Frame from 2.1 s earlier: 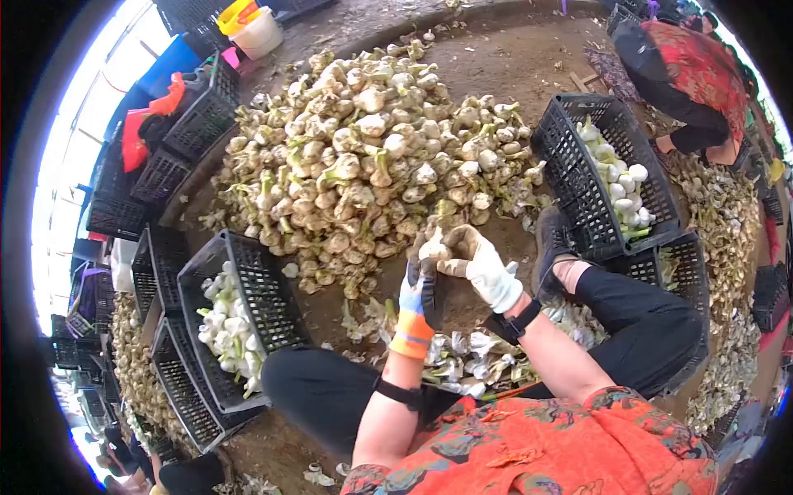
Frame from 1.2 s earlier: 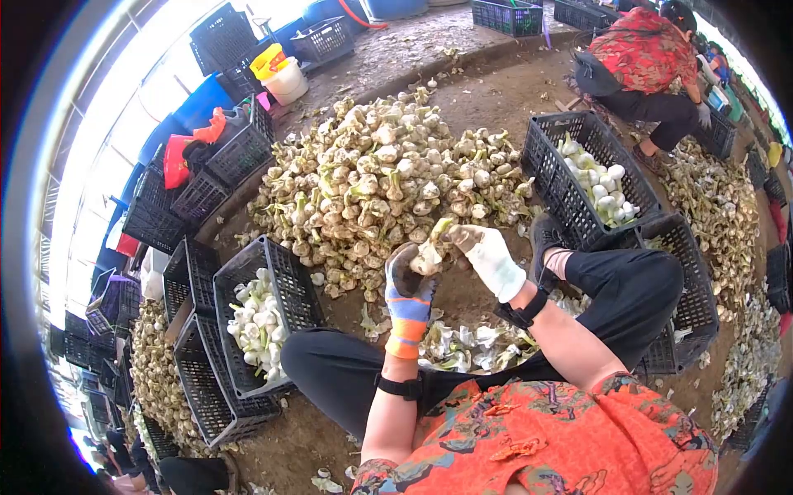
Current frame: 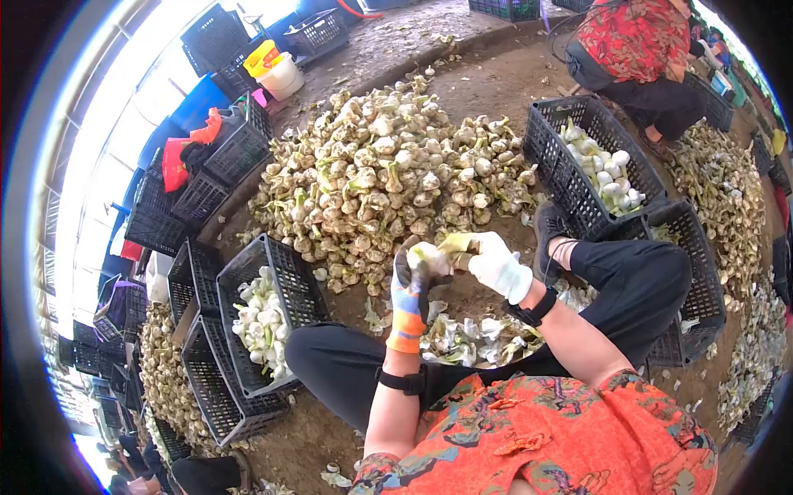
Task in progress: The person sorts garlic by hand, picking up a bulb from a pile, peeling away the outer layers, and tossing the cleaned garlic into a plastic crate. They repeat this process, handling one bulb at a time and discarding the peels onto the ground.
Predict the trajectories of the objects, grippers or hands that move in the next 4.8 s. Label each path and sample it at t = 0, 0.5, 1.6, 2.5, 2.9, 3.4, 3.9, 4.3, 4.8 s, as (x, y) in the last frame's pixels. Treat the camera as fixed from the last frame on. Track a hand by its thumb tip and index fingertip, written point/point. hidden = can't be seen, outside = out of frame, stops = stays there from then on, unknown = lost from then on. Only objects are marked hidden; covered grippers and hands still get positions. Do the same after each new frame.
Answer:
garlic bulb: (425, 257) (437, 268) (277, 274) hidden hidden hidden hidden hidden hidden
garlic bulb: hidden hidden (516, 205) (460, 233) (401, 265) (395, 281) (412, 285) (412, 293) (414, 267)
left hand: (428, 263)/(419, 244) (456, 279)/(434, 246) (275, 291)/(296, 261) (403, 260)/(411, 256) (419, 278)/(382, 257) (408, 293)/(379, 269) (427, 295)/(411, 266) (439, 308)/(407, 264) (417, 287)/(393, 264)
right hand: (453, 258)/(442, 252) (455, 266)/(452, 254) (509, 205)/(510, 207) (456, 240)/(460, 220) (404, 252)/(405, 241) (417, 274)/(409, 259) (443, 271)/(427, 263) (450, 273)/(450, 254) (435, 275)/(435, 273)

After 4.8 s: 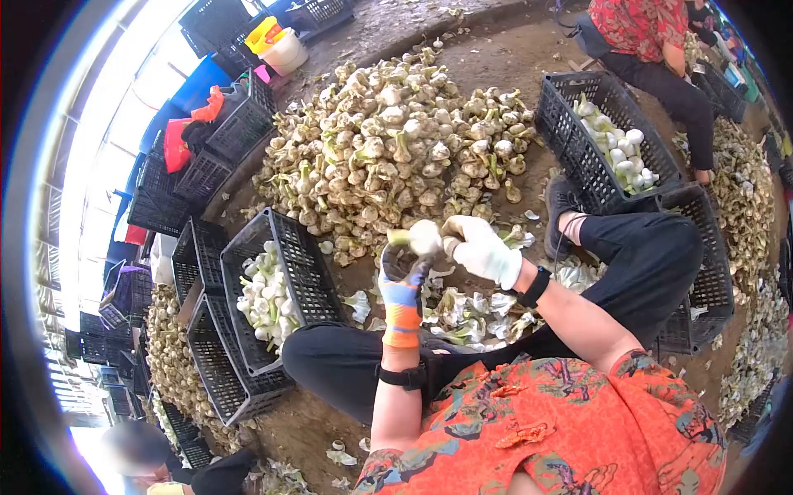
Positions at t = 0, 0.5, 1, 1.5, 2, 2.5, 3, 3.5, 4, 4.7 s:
garlic bulb: (424, 238) (432, 244) (425, 239) (287, 268) hidden hidden hidden hidden hidden hidden
garlic bulb: hidden hidden hidden (475, 239) (408, 236) (419, 237) (430, 240) (430, 240) (423, 252) (424, 266)
left hand: (427, 258)/(402, 234) (416, 245)/(419, 233) (409, 241)/(409, 230) (283, 280)/(301, 250) (403, 237)/(398, 224) (435, 253)/(405, 232) (448, 254)/(418, 231) (438, 244)/(422, 224) (442, 260)/(428, 234) (453, 273)/(412, 223)
right hand: (446, 245)/(446, 243) (468, 238)/(469, 231) (439, 237)/(436, 231) (470, 251)/(467, 250) (416, 229)/(407, 223) (412, 231)/(413, 226) (437, 239)/(432, 233) (455, 240)/(446, 226) (458, 229)/(447, 220) (447, 259)/(438, 252)

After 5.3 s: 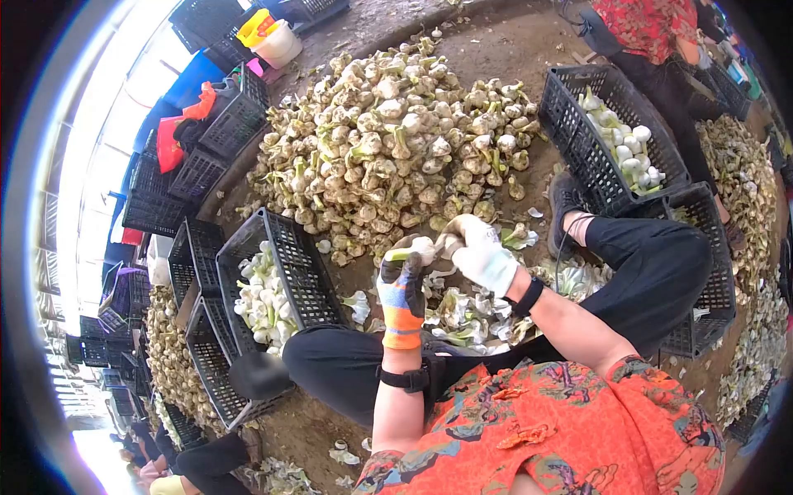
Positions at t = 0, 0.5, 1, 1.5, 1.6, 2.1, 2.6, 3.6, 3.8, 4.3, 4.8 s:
garlic bulb: (421, 250) (419, 246) (383, 243) hidden hidden hidden hidden hidden hidden hidden hidden
garlic bulb: hidden hidden (484, 233) (457, 230) (437, 222) (450, 246) (456, 258) (454, 257) (447, 260) (448, 271) (422, 254)
left hand: (413, 257)/(406, 242) (427, 255)/(412, 238) (366, 249)/(371, 233) (417, 253)/(399, 231) (435, 244)/(412, 216) (450, 261)/(422, 233) (453, 273)/(426, 239) (447, 262)/(439, 238) (455, 266)/(432, 236) (465, 277)/(436, 229) (406, 253)/(403, 239)
right hand: (450, 239)/(449, 236) (436, 242)/(434, 238) (456, 273)/(460, 269) (456, 228)/(448, 223) (445, 219)/(428, 209) (447, 234)/(451, 225) (472, 250)/(465, 231) (476, 249)/(465, 239) (478, 241)/(466, 235) (461, 269)/(460, 259) (456, 239)/(461, 230)

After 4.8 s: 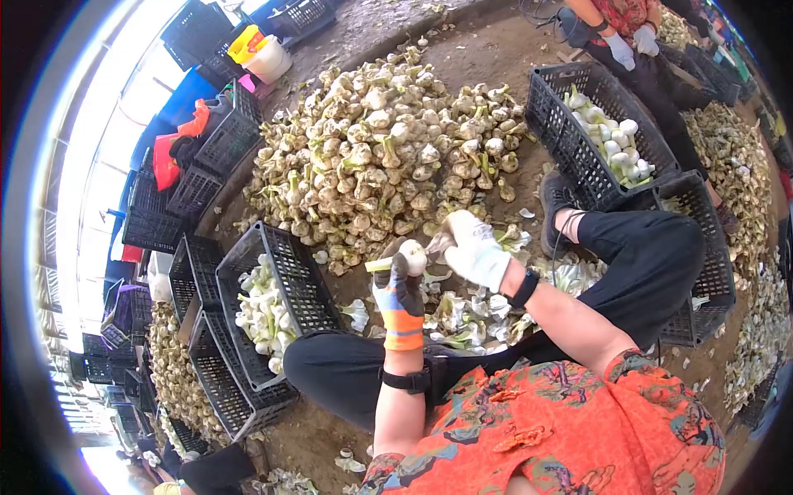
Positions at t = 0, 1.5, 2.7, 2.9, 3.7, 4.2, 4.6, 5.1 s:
garlic bulb: (411, 257) (425, 246) (413, 231) (421, 229) hidden hidden hidden hidden
garlic bulb: (507, 191) (507, 191) (507, 191) (507, 191) (482, 196) (411, 227) (408, 241) (405, 249)
left hand: (397, 258)/(394, 244) (434, 255)/(431, 246) (392, 244)/(396, 231) (418, 239)/(414, 231) (377, 230)/(365, 216) (424, 241)/(395, 217) (413, 257)/(394, 228) (415, 258)/(406, 241)
right hand: (445, 242)/(449, 233) (444, 248)/(443, 248) (431, 245)/(433, 243) (439, 244)/(441, 238) (485, 185)/(479, 184) (412, 221)/(406, 214) (433, 243)/(426, 231) (460, 236)/(456, 222)

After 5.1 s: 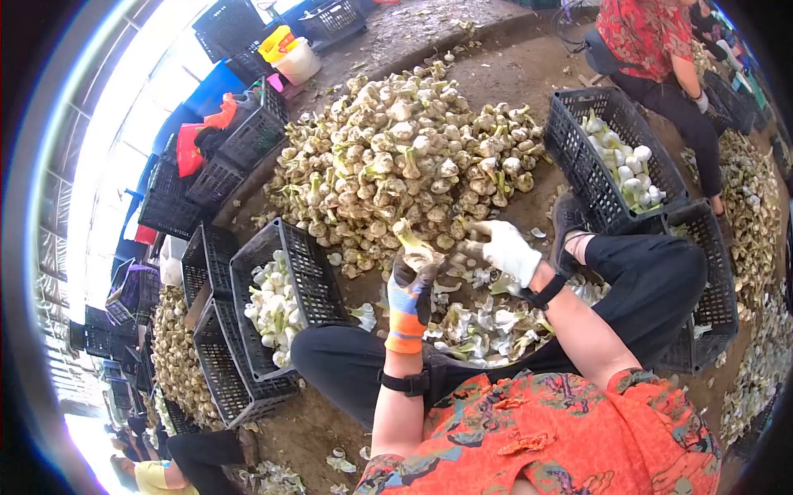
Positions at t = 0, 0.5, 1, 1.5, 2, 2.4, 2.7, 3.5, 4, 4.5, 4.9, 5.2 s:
garlic bulb: (419, 256) (433, 255) (431, 256) (442, 253) (445, 259) (435, 252) (433, 252) (426, 245) (399, 238) hidden hidden hidden
garlic bulb: (489, 227) (489, 227) (489, 227) (489, 227) (489, 227) (489, 227) (489, 227) (489, 227) (489, 227) (485, 229) (413, 237) (408, 253)
left hand: (427, 265)/(421, 248) (450, 272)/(424, 241) (450, 270)/(415, 242) (433, 258)/(435, 245) (450, 268)/(435, 248) (427, 260)/(411, 246) (415, 261)/(412, 246) (437, 262)/(426, 246) (374, 259)/(381, 241) (369, 254)/(369, 241) (428, 254)/(400, 231) (430, 269)/(395, 250)
right hand: (471, 248)/(469, 235) (444, 259)/(438, 248) (447, 255)/(437, 243) (463, 257)/(453, 243) (461, 250)/(456, 248) (462, 260)/(450, 251) (484, 230)/(478, 217) (448, 263)/(446, 256) (462, 272)/(461, 268) (482, 228)/(480, 220) (419, 224)/(419, 228) (420, 247)/(414, 241)

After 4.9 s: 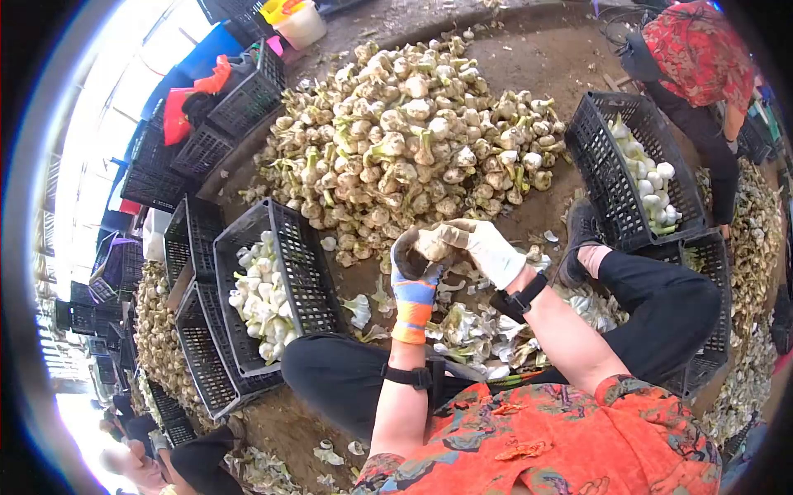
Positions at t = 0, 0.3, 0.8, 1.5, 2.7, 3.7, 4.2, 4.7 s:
garlic bulb: (431, 244) (428, 270) (444, 283) (458, 283) (464, 285) (458, 283) (465, 278) (469, 277)
left hand: (445, 263)/(415, 233) (449, 283)/(410, 260) (461, 294)/(422, 270) (472, 300)/(432, 269) (474, 298)/(439, 271) (469, 297)/(435, 268) (471, 293)/(439, 263) (473, 292)/(443, 262)
right hand: (444, 233)/(440, 235) (445, 264)/(436, 254) (459, 278)/(450, 259) (477, 275)/(480, 257) (469, 274)/(472, 259) (482, 276)/(477, 268) (485, 271)/(484, 258) (486, 267)/(489, 254)

